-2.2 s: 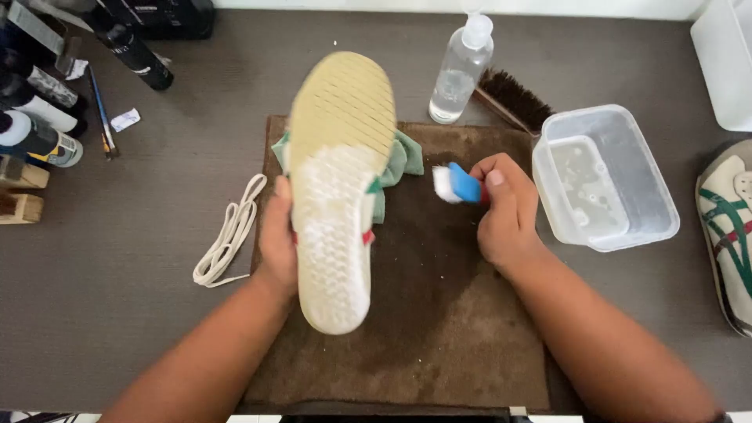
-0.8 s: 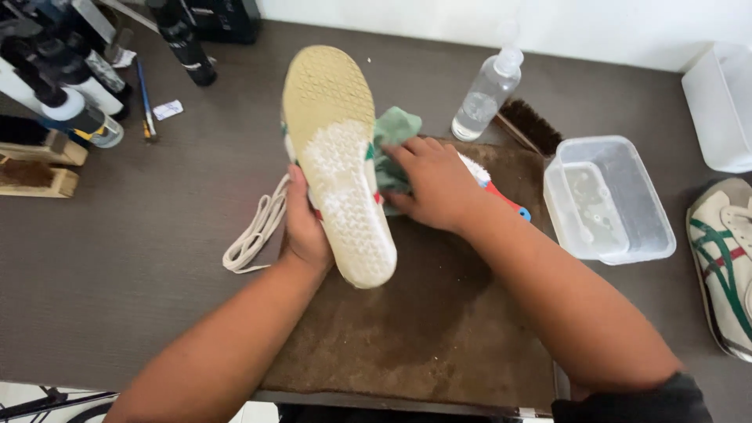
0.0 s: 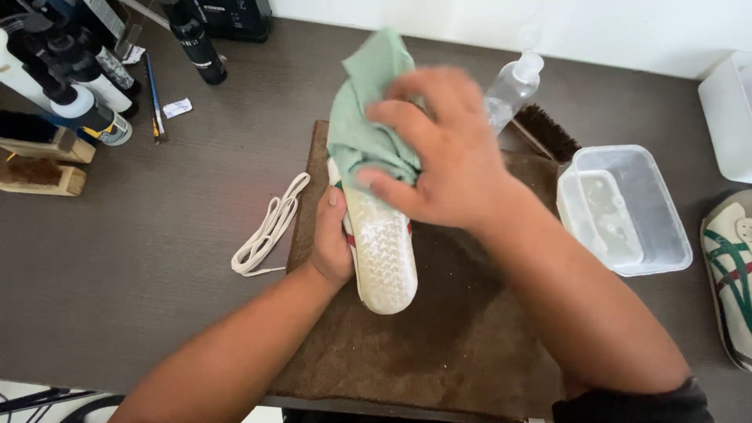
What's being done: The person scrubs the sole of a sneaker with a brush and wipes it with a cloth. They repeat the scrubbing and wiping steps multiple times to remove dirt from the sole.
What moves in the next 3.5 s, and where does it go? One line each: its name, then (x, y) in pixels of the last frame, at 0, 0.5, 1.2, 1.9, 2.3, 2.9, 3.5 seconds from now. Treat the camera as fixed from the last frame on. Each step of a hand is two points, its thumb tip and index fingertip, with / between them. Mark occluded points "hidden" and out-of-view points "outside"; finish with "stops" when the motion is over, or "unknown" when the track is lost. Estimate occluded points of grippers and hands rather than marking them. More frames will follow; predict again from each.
white sneaker with tan sole and green-red stripes: (376, 217) (382, 188) (378, 178) (409, 214) (420, 223) (416, 213) (426, 218)
light green cloth: (374, 115) (374, 172) (463, 301) (413, 203) (503, 140) (459, 201) (493, 213)
left hand: (340, 190)/(386, 187) (349, 183)/(380, 174) (331, 170)/(392, 162) (376, 197)/(413, 191) (385, 200)/(422, 211) (382, 198)/(411, 204) (389, 204)/(424, 200)
right hand: (361, 176)/(372, 115) (369, 207)/(386, 190) (469, 317)/(477, 274) (387, 273)/(388, 251) (499, 124)/(521, 108) (389, 281)/(389, 267) (394, 292)/(393, 293)

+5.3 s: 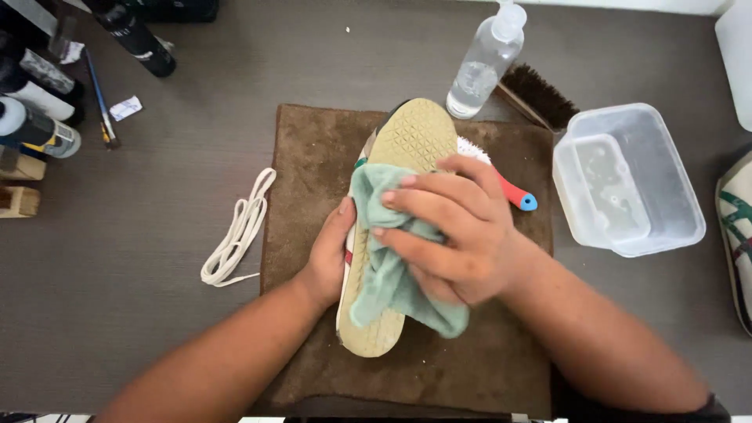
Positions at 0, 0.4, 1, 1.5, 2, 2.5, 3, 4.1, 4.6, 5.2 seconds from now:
white sneaker with tan sole and green-red stripes: (390, 228) (400, 232) (398, 239) (393, 221) (399, 228) (400, 227) (404, 224) (402, 226) (399, 240) (404, 228)
light green cloth: (394, 249) (389, 253) (437, 209) (374, 286) (352, 368) (380, 254) (395, 326) (331, 372) (421, 222) (335, 375)
left hand: (350, 201)/(401, 186) (361, 207)/(397, 208) (368, 210)/(402, 218) (352, 198)/(393, 190) (359, 208)/(398, 202) (362, 209)/(374, 223) (367, 209)/(400, 196) (365, 207)/(400, 199) (380, 217)/(408, 207) (367, 211)/(401, 202)
right hand: (414, 269)/(381, 234) (399, 283)/(398, 273) (417, 210)/(452, 176) (383, 283)/(382, 276) (368, 406)/(357, 392) (396, 259)/(386, 240) (426, 309)/(408, 309) (343, 406)/(337, 393) (408, 225)/(415, 207) (381, 395)/(358, 383)

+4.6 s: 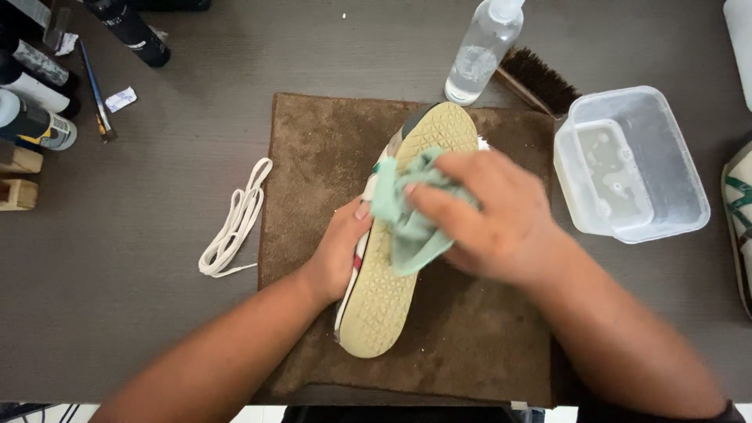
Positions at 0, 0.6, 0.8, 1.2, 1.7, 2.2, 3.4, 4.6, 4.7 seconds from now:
white sneaker with tan sole and green-red stripes: (397, 230) (402, 218) (396, 219) (392, 221) (403, 224) (396, 227) (398, 224) (365, 183) (366, 180)
light green cloth: (417, 211) (330, 366) (465, 237) (399, 213) (349, 368) (401, 214) (378, 246) (432, 259) (407, 249)
left hand: (377, 207)/(405, 197) (363, 201)/(398, 192) (361, 195)/(388, 209) (359, 201)/(390, 195) (362, 206)/(399, 193) (362, 205)/(389, 213) (375, 208)/(392, 209) (315, 186)/(362, 169) (320, 185)/(366, 161)
right hand: (404, 214)/(412, 196) (377, 385)/(355, 373) (448, 280)/(475, 200) (385, 241)/(398, 205) (382, 377)/(355, 364) (397, 234)/(398, 204) (395, 256)/(385, 240) (426, 269)/(404, 219) (402, 254)/(386, 232)

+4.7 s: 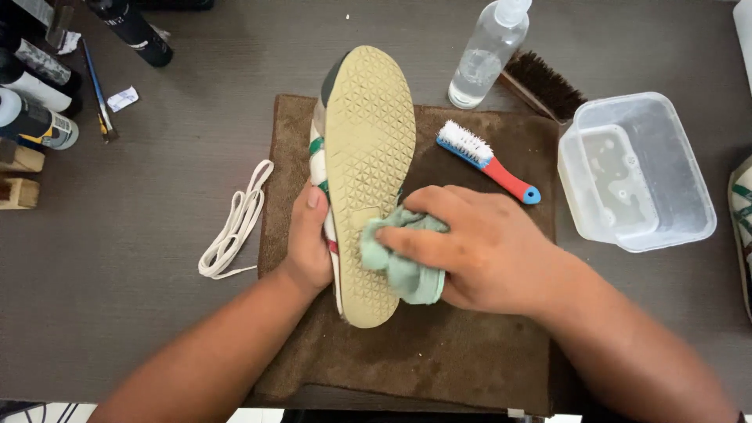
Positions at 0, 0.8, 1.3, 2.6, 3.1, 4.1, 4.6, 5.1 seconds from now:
white sneaker with tan sole and green-red stripes: (364, 186) (360, 184) (356, 184) (375, 204) (398, 234) (406, 268) (409, 276) (409, 282)
blue and red scrub brush with white bristles: (490, 165) (490, 165) (490, 165) (485, 158) (557, 150) (473, 205) (477, 206) (470, 219)
light green cloth: (405, 256) (437, 232) (417, 241) (388, 161) stops
left hand: (318, 190)/(365, 166) (313, 185)/(367, 178) (309, 187)/(359, 160) (316, 218)/(363, 183) (350, 218)/(409, 198) (384, 217)/(439, 237) (396, 230)/(447, 233) (395, 234)/(438, 248)
right hand: (400, 262)/(384, 240) (459, 219)/(424, 216) (443, 242)/(415, 224) (475, 170)/(498, 145) (548, 167)/(565, 122) (426, 192)/(493, 185) (451, 178)/(489, 195) (445, 188)/(481, 209)

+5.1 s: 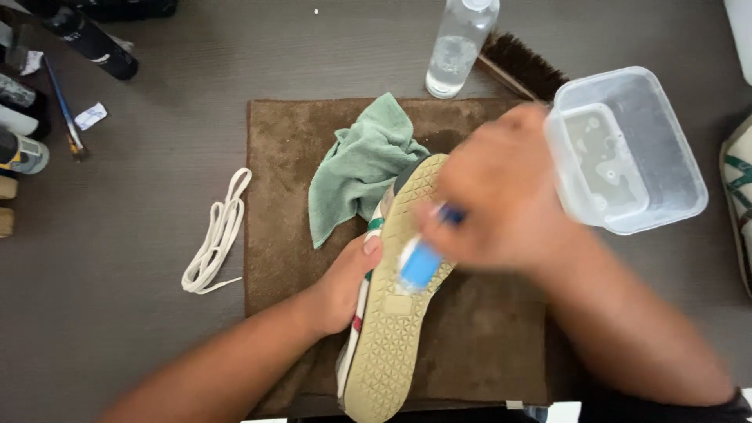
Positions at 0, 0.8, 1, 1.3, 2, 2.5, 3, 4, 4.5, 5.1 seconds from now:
white sneaker with tan sole and green-red stripes: (396, 287) (392, 290) (391, 289) (389, 293) (393, 291) (386, 303) (381, 310) (392, 302) (388, 307) (387, 301)
blue and red scrub brush with white bristles: (442, 226) (433, 245) (420, 271) (410, 297) (447, 233) (428, 285) (411, 317) (432, 243) (415, 279) (422, 280)
left hand: (378, 239)/(425, 248) (379, 239)/(421, 254) (382, 239)/(412, 258) (379, 238)/(399, 277) (385, 241)/(425, 247) (390, 243)/(417, 271) (395, 262)/(408, 281) (387, 240)/(424, 265) (387, 245)/(431, 269) (384, 251)/(419, 273)
right hand: (421, 190)/(460, 209) (409, 209)/(446, 227) (395, 236)/(436, 250) (384, 251)/(420, 269) (422, 197)/(461, 217) (410, 236)/(437, 254) (384, 271)/(421, 285) (403, 206)/(442, 232) (396, 234)/(422, 259) (404, 247)/(426, 264)

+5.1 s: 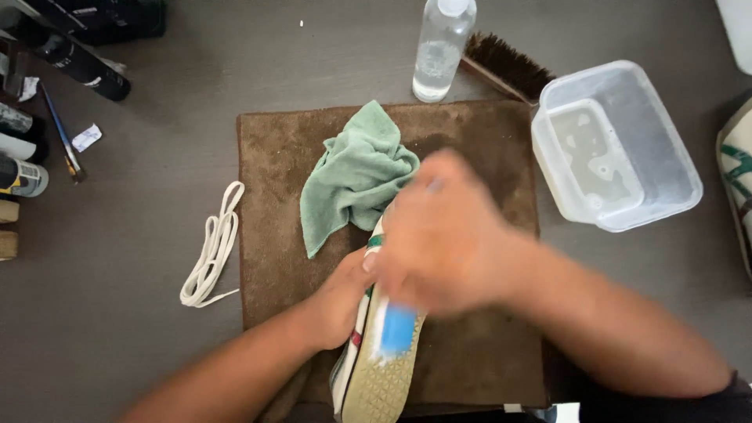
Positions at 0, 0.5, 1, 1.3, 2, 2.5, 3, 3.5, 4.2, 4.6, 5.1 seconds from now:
white sneaker with tan sole and green-red stripes: (381, 310) (384, 300) (380, 303) (387, 301) (383, 299) (384, 290) (378, 282) stops
blue and red scrub brush with white bristles: (408, 291) (431, 237) (422, 267) (436, 231) (435, 241) (457, 212) (434, 243) (415, 269) (408, 297) (412, 296) (419, 287)
left hand: (375, 261)/(413, 280) (367, 252)/(423, 261) (365, 252)/(407, 277) (363, 253)/(414, 255) (362, 248)/(410, 256) (345, 248)/(409, 246) (336, 244)/(398, 234) (335, 241)/(389, 225) (341, 244)/(397, 228) (342, 243)/(396, 232) (340, 244)/(390, 229)
right hand: (390, 258)/(413, 274) (421, 200)/(446, 228) (410, 218)/(445, 242) (417, 194)/(456, 217) (424, 198)/(454, 224) (447, 168)/(475, 198) (433, 196)/(459, 224) (401, 227)/(439, 245) (406, 249)/(428, 273) (398, 252)/(425, 272) (396, 246)/(434, 261)

